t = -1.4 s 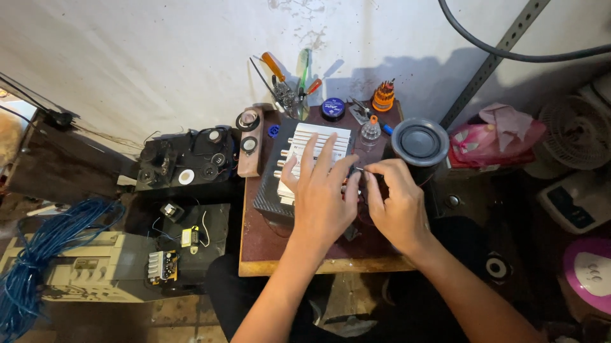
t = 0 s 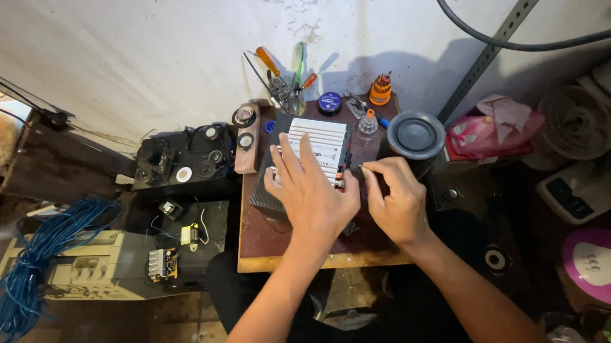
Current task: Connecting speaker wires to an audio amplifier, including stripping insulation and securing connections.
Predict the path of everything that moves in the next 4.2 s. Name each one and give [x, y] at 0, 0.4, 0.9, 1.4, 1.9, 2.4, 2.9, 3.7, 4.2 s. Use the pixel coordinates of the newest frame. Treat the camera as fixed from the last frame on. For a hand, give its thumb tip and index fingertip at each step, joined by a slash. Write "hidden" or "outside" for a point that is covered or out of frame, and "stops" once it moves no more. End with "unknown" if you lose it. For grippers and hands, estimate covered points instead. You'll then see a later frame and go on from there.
thin speaker wire: [361, 166] [356, 166] [353, 166] stops
left hand: [344, 177]/[304, 136] [343, 175]/[301, 134] [344, 176]/[302, 133] [344, 175]/[302, 134] [343, 176]/[303, 134] [350, 184]/[310, 137] [327, 178]/[293, 138] [249, 206]/[244, 177] [327, 228]/[251, 210]
right hand: [366, 166]/[363, 164] [363, 165]/[360, 164] [363, 167]/[358, 166] [360, 165]/[356, 165] [356, 162]/[351, 163] [354, 163]/[352, 162] [355, 166]/[355, 165] [391, 202]/[408, 168] [378, 197]/[402, 165]

